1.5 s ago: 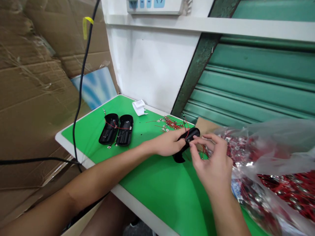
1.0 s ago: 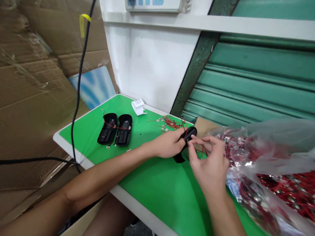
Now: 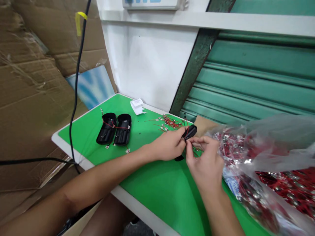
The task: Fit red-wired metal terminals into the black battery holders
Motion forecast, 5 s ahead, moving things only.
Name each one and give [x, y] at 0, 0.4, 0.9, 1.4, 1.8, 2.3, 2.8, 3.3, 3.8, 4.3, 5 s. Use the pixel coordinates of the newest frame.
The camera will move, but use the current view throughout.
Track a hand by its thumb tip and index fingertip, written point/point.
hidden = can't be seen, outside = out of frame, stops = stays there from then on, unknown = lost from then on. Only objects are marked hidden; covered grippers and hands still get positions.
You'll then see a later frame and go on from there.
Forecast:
black battery holder: [186, 140] [186, 139] [185, 140] [187, 138] [187, 139] [187, 140] [186, 140] [185, 141] [187, 140] [189, 138] [193, 138]
left hand: [185, 141]/[190, 135] [184, 139]/[191, 135] [185, 140]/[191, 136] [186, 140]/[190, 132] [186, 139]/[193, 131] [185, 140]/[190, 137] [186, 140]/[191, 135] [185, 140]/[191, 135] [185, 141]/[189, 136] [187, 142]/[191, 132] [191, 138]/[203, 127]
right hand: [188, 141]/[194, 139] [188, 142]/[195, 138] [188, 141]/[196, 139] [188, 141]/[195, 139] [190, 142]/[198, 139] [190, 142]/[199, 139] [188, 141]/[197, 140] [188, 141]/[197, 141] [189, 142]/[193, 141] [189, 143]/[193, 141] [190, 140]/[207, 122]

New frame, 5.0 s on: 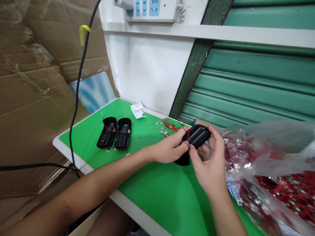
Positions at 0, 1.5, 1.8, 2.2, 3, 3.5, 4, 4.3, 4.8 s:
black battery holder: [192, 142] [187, 142] [171, 124] [172, 128] [179, 137] [181, 140] [180, 144] stops
red wire with metal terminal: hidden hidden hidden hidden [200, 140] [204, 141] [195, 143] [195, 143] [193, 146]
left hand: [190, 142]/[202, 131] [186, 138]/[191, 132] [171, 118]/[182, 121] [175, 125]/[175, 119] [179, 134]/[192, 140] [183, 138]/[193, 143] [185, 140]/[183, 143] [186, 140]/[183, 143] [184, 143]/[183, 142]
right hand: [189, 144]/[206, 126] [191, 142]/[204, 129] [185, 152]/[187, 153] [187, 151]/[185, 152] [197, 141]/[207, 137] [198, 139]/[199, 140] [188, 143]/[186, 143] [188, 142]/[186, 143] [186, 144]/[184, 143]

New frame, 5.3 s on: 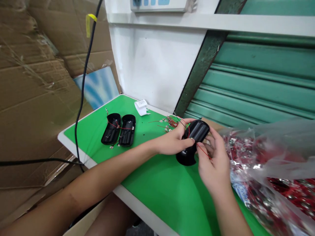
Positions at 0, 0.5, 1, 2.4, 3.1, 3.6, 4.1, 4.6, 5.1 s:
black battery holder: [193, 141] [193, 141] [193, 140] [45, 231] hidden hidden hidden hidden hidden
black battery holder: [127, 130] [127, 130] [127, 130] [127, 130] [127, 130] [127, 130] [134, 126] [199, 138] [192, 139]
left hand: [196, 143]/[197, 123] [196, 145]/[199, 121] [196, 147]/[201, 123] [60, 223]/[70, 216] unknown
right hand: [197, 141]/[204, 126] [195, 143]/[206, 127] [195, 142]/[209, 126] [205, 139]/[217, 128] [192, 138]/[210, 125] [189, 140]/[205, 127] [191, 140]/[201, 128] [220, 135]/[212, 136] [204, 135]/[207, 139]

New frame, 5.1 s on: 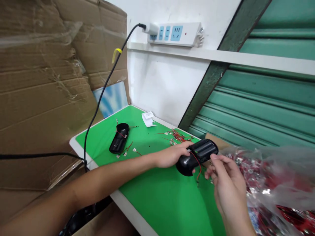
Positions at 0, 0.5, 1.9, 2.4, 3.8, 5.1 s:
black battery holder: [197, 156] [197, 165] [191, 159] [191, 160] [197, 162] [199, 163]
left hand: [191, 157]/[200, 152] [194, 162]/[192, 164] [192, 160]/[198, 146] [192, 160]/[198, 147] [197, 164]/[206, 152] [195, 166]/[207, 156]
right hand: [208, 153]/[211, 157] [207, 155]/[214, 160] [196, 161]/[207, 151] [194, 161]/[203, 152] [194, 161]/[206, 145] [192, 161]/[205, 146]

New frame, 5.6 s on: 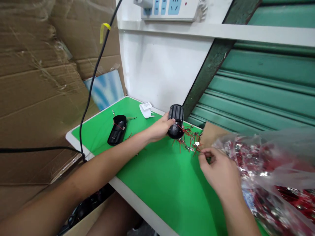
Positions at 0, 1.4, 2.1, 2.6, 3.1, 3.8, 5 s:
black battery holder: [176, 121] [190, 146] [194, 144] [190, 145] [190, 145] [190, 145] [193, 144]
red wire with metal terminal: [201, 151] hidden [220, 149] [209, 147] [208, 148] [206, 149] [202, 154]
left hand: [177, 120]/[179, 115] [197, 145]/[194, 146] [199, 140]/[199, 146] [194, 142]/[194, 145] [194, 142]/[198, 146] [196, 144]/[197, 146] [197, 150]/[200, 141]
right hand: [203, 153]/[202, 153] [204, 149]/[203, 151] [208, 142]/[210, 144] [200, 146]/[198, 145] [199, 146]/[199, 144] [198, 146]/[196, 144] [195, 146]/[207, 132]

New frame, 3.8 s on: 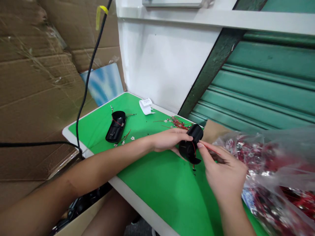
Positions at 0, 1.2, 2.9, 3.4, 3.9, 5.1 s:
black battery holder: [190, 143] [194, 142] outside hidden hidden hidden
black battery holder: [116, 127] [116, 127] [116, 127] [116, 127] [116, 127] [204, 131]
red wire with metal terminal: [208, 147] [203, 153] hidden hidden hidden hidden
left hand: [197, 142]/[198, 144] [199, 148]/[201, 139] outside unknown
right hand: [199, 144]/[197, 142] [196, 144]/[209, 130] [222, 141]/[216, 134] [204, 147]/[193, 147] [188, 151]/[180, 157] [212, 141]/[209, 138]

